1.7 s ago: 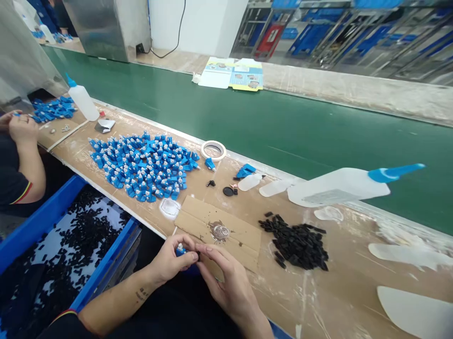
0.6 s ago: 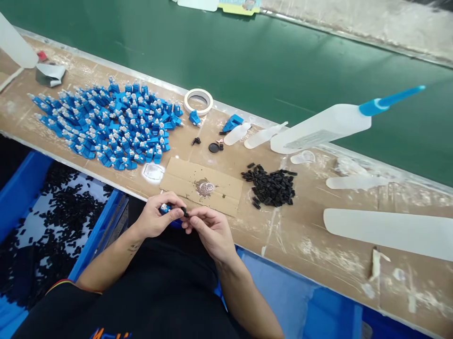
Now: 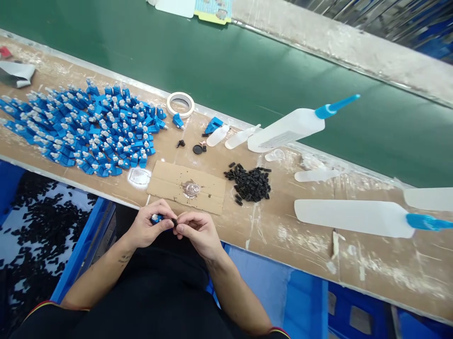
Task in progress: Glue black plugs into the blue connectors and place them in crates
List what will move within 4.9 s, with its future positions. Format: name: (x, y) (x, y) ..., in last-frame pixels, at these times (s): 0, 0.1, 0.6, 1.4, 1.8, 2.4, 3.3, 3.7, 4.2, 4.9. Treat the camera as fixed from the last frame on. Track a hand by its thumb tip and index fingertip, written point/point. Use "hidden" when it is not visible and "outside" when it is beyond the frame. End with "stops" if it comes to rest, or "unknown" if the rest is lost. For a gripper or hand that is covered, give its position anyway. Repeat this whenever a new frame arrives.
blue connector with white tip: (156, 218) (155, 217) (151, 207) (153, 208) (152, 204) (158, 202) (174, 204) (174, 206) (177, 213) (178, 225)
small black plug: (175, 223) (188, 214) (194, 191) (194, 191) (196, 189) (200, 188) (188, 205) (179, 207) (184, 215) hidden
left hand: (172, 223)/(175, 218) (168, 222)/(170, 209) (154, 213)/(153, 191) (153, 212)/(150, 190) (152, 208)/(152, 191) (160, 213)/(159, 190) (183, 216)/(174, 189) (181, 213)/(174, 195) (180, 223)/(182, 202) (179, 237)/(189, 219)
right hand: (177, 226)/(177, 224) (189, 215)/(189, 214) (199, 196)/(192, 195) (202, 196)/(195, 197) (205, 192)/(198, 194) (205, 193)/(201, 195) (189, 210)/(188, 209) (183, 213)/(178, 213) (181, 219)/(185, 211) (180, 228)/(181, 213)

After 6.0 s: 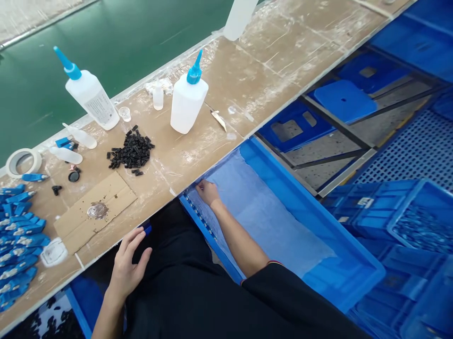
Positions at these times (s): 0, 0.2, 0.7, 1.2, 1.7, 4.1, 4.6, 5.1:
blue connector with white tip: hidden hidden hidden hidden hidden outside (36, 318) (64, 287)
small black plug: hidden hidden hidden (134, 182) (140, 189) hidden hidden hidden
left hand: (147, 247)/(146, 232) (146, 245)/(148, 232) (122, 252)/(124, 245) (64, 260)/(55, 254) (29, 285)/(15, 285) outside unknown
right hand: (196, 186)/(196, 187) (194, 184)/(193, 187) (219, 176)/(216, 179) (137, 182)/(136, 181) (138, 190)/(140, 182) unknown

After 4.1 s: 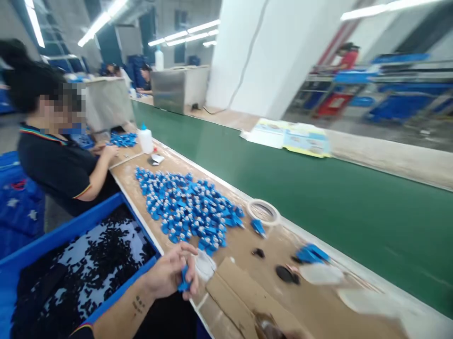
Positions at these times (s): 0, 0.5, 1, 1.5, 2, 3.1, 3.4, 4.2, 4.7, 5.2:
blue connector with white tip: (185, 278) (200, 293) (214, 307) (241, 312) (259, 335) (241, 338) outside outside hidden outside

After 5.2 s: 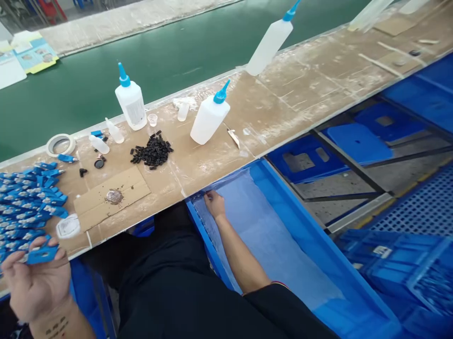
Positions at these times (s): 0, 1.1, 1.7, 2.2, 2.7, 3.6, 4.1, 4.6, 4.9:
blue connector with white tip: (40, 255) (59, 261) (73, 269) (95, 250) (94, 244) (78, 241) (71, 245) (88, 228) (92, 226)
small black plug: hidden hidden hidden hidden (95, 235) (109, 202) (109, 204) (102, 217) (102, 218)
left hand: (26, 251)/(24, 244) (54, 263)/(50, 247) (81, 263)/(79, 243) (93, 247)/(114, 236) (101, 236)/(113, 244) (75, 245)/(78, 233) (67, 247)/(71, 234) (83, 228)/(93, 216) (87, 228)/(93, 217)
right hand: (204, 194)/(203, 196) (134, 160)/(132, 160) unknown

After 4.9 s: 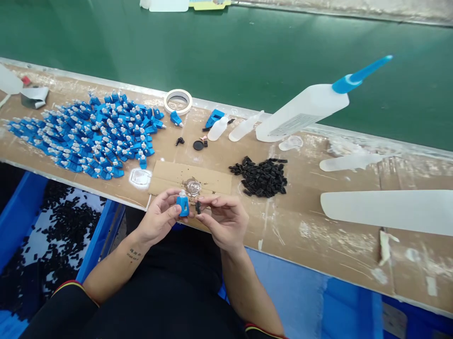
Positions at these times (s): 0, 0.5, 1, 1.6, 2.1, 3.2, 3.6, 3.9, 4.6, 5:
blue connector with white tip: (183, 204) (186, 212) (179, 208) (179, 224) (193, 229) (227, 275) (280, 259) (273, 250) hidden hidden
small black plug: (198, 207) (196, 214) (184, 209) hidden hidden hidden hidden hidden hidden hidden
left hand: (183, 206)/(182, 193) (185, 215)/(184, 200) (181, 213)/(178, 203) (179, 237)/(181, 225) (195, 248)/(187, 237) (230, 281)/(219, 271) (214, 244)/(218, 229) (187, 226)/(185, 219) (182, 227)/(183, 222) (195, 293)/(220, 299)
right hand: (197, 215)/(212, 207) (196, 222)/(207, 211) (187, 220)/(178, 217) (184, 228)/(191, 215) (201, 233)/(199, 229) (243, 272)/(226, 273) (288, 264)/(277, 265) (277, 245)/(267, 249) (313, 269)/(295, 266) (309, 173)/(343, 161)

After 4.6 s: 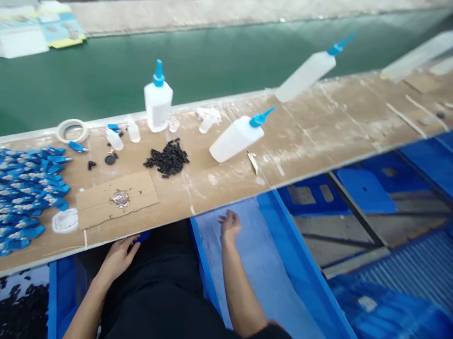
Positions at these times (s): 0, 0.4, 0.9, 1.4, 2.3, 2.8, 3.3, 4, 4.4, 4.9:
large white glue bottle with blue nozzle: (237, 137) (237, 137) (237, 137) (235, 140) (152, 184) (146, 183) (153, 180) (202, 148) (226, 134) (215, 139)
left hand: (137, 242)/(140, 236) (90, 310)/(103, 299) outside/(5, 266) outside (69, 244)/(74, 236) (77, 243)/(80, 239) (77, 243)/(82, 237) (58, 212)/(46, 201) (59, 207)/(53, 200) (55, 211)/(52, 206)
right hand: (233, 207)/(229, 211) (169, 153)/(180, 137) (227, 164)/(247, 164) (210, 151)/(233, 146) (164, 181)/(157, 174) (161, 178)/(152, 172) (168, 178)/(161, 170) (187, 167)/(207, 153) (206, 153)/(227, 141) (146, 169)/(147, 170)

